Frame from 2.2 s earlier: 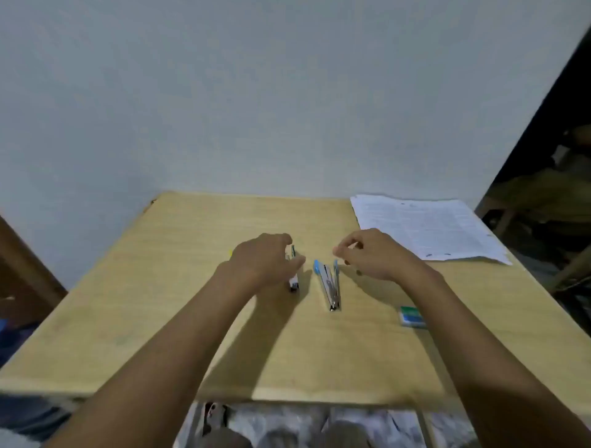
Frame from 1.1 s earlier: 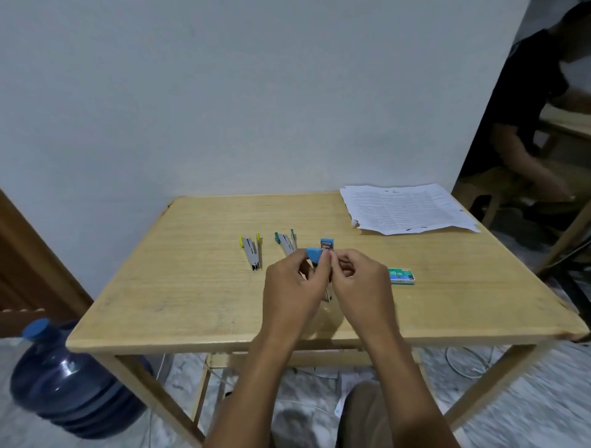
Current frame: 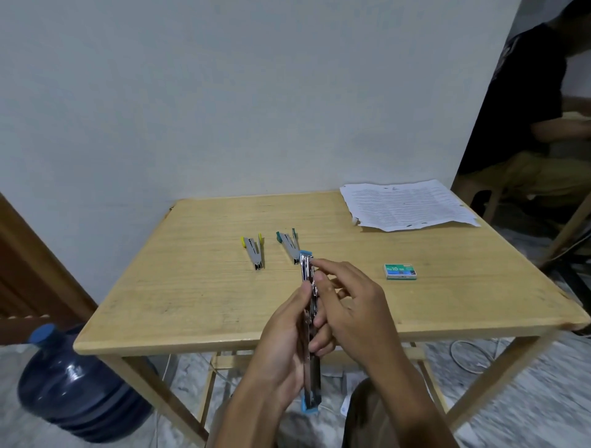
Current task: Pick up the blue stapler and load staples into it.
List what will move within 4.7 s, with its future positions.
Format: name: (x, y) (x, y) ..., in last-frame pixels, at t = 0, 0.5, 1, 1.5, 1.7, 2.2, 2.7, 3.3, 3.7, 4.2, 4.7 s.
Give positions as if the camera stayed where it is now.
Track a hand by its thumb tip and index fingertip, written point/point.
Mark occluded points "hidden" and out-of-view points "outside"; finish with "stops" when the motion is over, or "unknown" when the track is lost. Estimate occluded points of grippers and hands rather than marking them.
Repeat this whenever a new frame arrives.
blue stapler: (309, 319) (295, 317) (300, 320) (311, 326) (307, 325) (301, 326) (315, 294) (318, 290) (290, 326) (302, 298) (308, 278)
small staple fragment: hidden hidden hidden hidden hidden hidden hidden (329, 317) (340, 299) (353, 279) (364, 262)
left hand: (312, 278)/(326, 307) (293, 274)/(310, 290) (299, 281)/(313, 293) (319, 287)/(337, 294) (312, 284)/(332, 292) (306, 283)/(324, 284) (310, 297)/(321, 289) (314, 290)/(331, 276) (297, 288)/(312, 287) (308, 275)/(319, 281) (312, 266)/(324, 272)
right hand: (316, 273)/(305, 259) (306, 296)/(307, 297) (309, 306)/(308, 301) (307, 292)/(310, 258) (311, 289)/(303, 266) (316, 287)/(299, 293) (334, 290)/(309, 285) (334, 290)/(309, 281) (343, 298)/(340, 287) (346, 257)/(337, 264) (406, 259)/(414, 257)

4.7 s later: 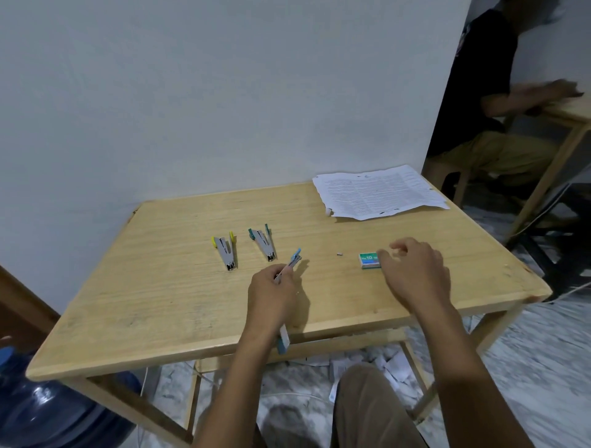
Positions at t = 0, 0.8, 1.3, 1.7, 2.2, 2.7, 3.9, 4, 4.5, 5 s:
blue stapler: (283, 275) (305, 273) (292, 281) (283, 287) (283, 287) (283, 287) (283, 287) (283, 287) (299, 269) (287, 298)
strip of staples: hidden hidden hidden hidden hidden hidden (357, 241) (360, 237) (346, 253) (309, 260)
left hand: (286, 263)/(299, 268) (298, 269)/(298, 279) (328, 257)/(312, 245) (358, 262)/(352, 253) (354, 265)/(350, 256) (354, 265)/(346, 254) (355, 266)/(346, 251) (353, 264)/(339, 241) (298, 266)/(293, 275) (299, 260)/(313, 267)
right hand: (381, 248)/(388, 245) (377, 256)/(386, 259) (375, 255)/(371, 247) (377, 257)/(370, 249) (381, 255)/(374, 247) (352, 257)/(351, 261) (357, 242)/(357, 246) (358, 241)/(357, 237) (348, 245)/(346, 244) (314, 257)/(314, 254)

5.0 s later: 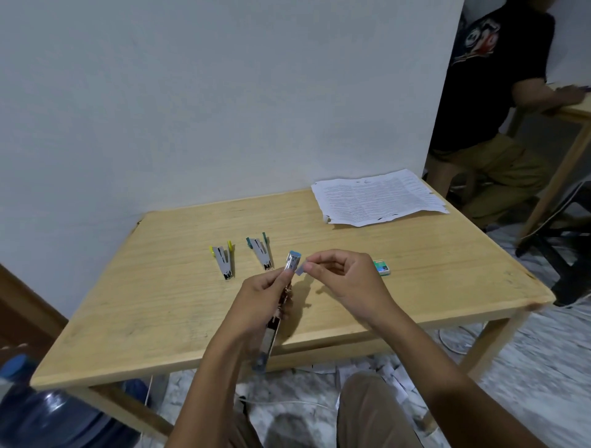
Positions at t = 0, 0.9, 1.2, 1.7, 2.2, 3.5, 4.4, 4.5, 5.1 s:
blue stapler: (279, 308) (280, 321) (280, 321) (279, 321) (278, 321) (269, 315) (278, 287) (279, 287) (288, 280)
strip of staples: (300, 270) (287, 286) hidden hidden hidden hidden hidden hidden hidden
left hand: (291, 269)/(305, 276) (292, 290)/(311, 289) (290, 290)/(303, 286) (287, 292)/(302, 283) (285, 290)/(299, 286) (269, 283)/(276, 280) (279, 285)/(298, 275) (278, 284)/(297, 278) (279, 282)/(301, 280)
right hand: (305, 266)/(305, 263) (287, 286)/(284, 279) (297, 286)/(287, 286) (303, 285)/(293, 277) (287, 298)/(286, 291) (269, 382)/(264, 335) (282, 258)/(272, 271) (281, 257)/(272, 272) (291, 250)/(286, 262)

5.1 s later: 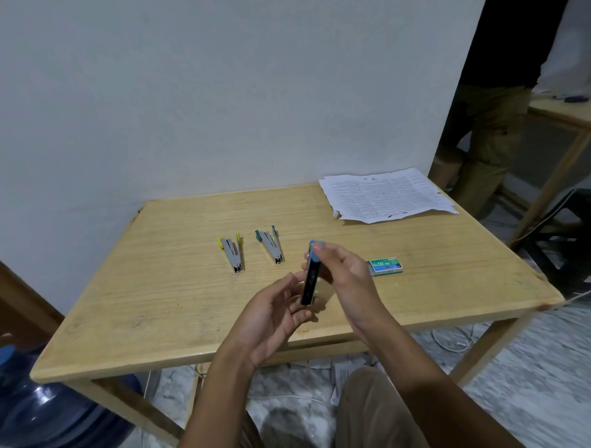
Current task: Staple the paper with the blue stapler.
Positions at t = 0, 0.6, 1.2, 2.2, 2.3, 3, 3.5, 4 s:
blue stapler: (311, 273) (401, 243) (411, 246) (434, 261) (433, 261) (442, 267) (460, 243) (409, 236)
printed white paper: (385, 196) (389, 193) (345, 197) (360, 220) (361, 220) (364, 219) (351, 184) (339, 180)
left hand: (297, 276)/(319, 275) (346, 198)/(325, 214) (299, 160)/(291, 164) (351, 231)/(325, 236) (351, 231)/(327, 235) (348, 232)/(326, 232) (323, 199)/(323, 199) (303, 217)/(315, 214)
right hand: (315, 243)/(306, 255) (399, 204)/(385, 225) (408, 206)/(394, 227) (436, 220)/(411, 240) (435, 222)/(410, 243) (447, 227)/(421, 245) (434, 214)/(428, 227) (372, 219)/(373, 225)

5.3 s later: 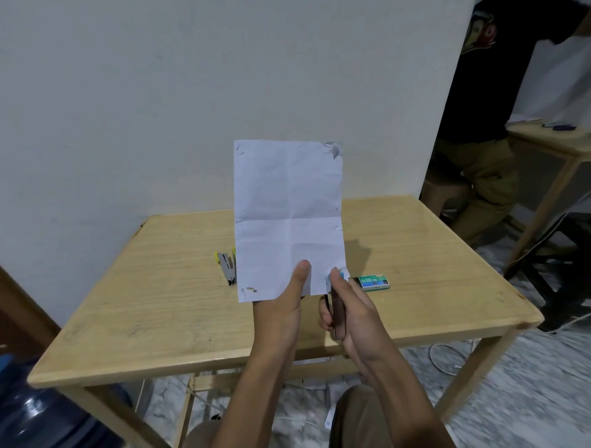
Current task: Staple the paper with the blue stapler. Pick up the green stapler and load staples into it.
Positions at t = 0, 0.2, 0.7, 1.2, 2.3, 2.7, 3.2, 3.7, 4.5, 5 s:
blue stapler: (337, 305) (337, 306) (335, 307) (361, 295) (407, 239) (420, 224) (403, 237) (314, 230) (291, 212) (294, 221)
green stapler: (264, 256) (264, 256) (264, 256) (264, 256) (264, 256) (264, 256) (264, 256) (264, 256) (265, 253) (273, 240)
printed white paper: (290, 219) (289, 219) (287, 221) (275, 223) (349, 218) (366, 214) stops
left hand: (305, 259)/(293, 255) (305, 261)/(296, 255) (306, 263)/(294, 257) (296, 262)/(286, 256) (331, 229)/(326, 225) (346, 218)/(336, 211) (327, 231)/(313, 221) (274, 263)/(271, 261) (274, 259)/(268, 253) (286, 250)/(285, 246)
right hand: (332, 271)/(329, 290) (327, 271)/(326, 283) (321, 271)/(318, 273) (347, 251)/(334, 265) (388, 229)/(388, 230) (400, 215)/(398, 211) (384, 229)/(386, 232) (312, 236)/(319, 238) (280, 212)/(291, 228) (282, 241)/(282, 243)

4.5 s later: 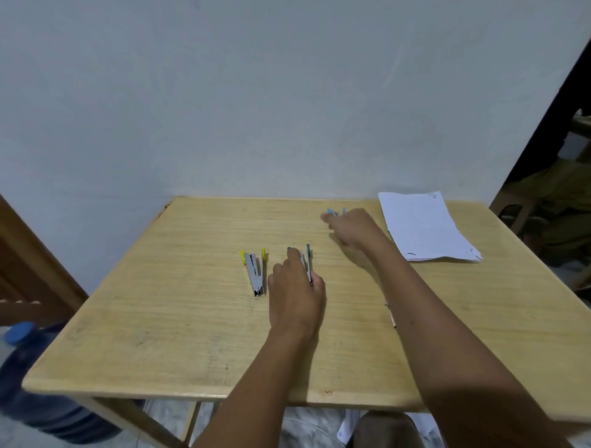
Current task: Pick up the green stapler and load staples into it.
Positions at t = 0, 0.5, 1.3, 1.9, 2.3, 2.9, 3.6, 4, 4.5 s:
blue stapler: (337, 214) (342, 228) stops
green stapler: (301, 261) (312, 248) (332, 274) (343, 352) (325, 367) (297, 354) (298, 360) (303, 361) (306, 368)
left hand: (311, 270)/(304, 262) (328, 265)/(327, 258) (343, 283)/(330, 283) (342, 309)/(368, 336) (333, 312)/(342, 358) (296, 298)/(314, 315) (303, 306)/(322, 319) (310, 310)/(329, 323) (322, 324)/(336, 345)
right hand: (322, 212)/(332, 231) (321, 249)/(323, 253) (341, 262)/(339, 262) (347, 278)/(347, 273) (344, 301)/(333, 279) (315, 346)/(316, 344) (310, 333)/(293, 307) (323, 335)/(304, 303) (325, 329)/(322, 325)

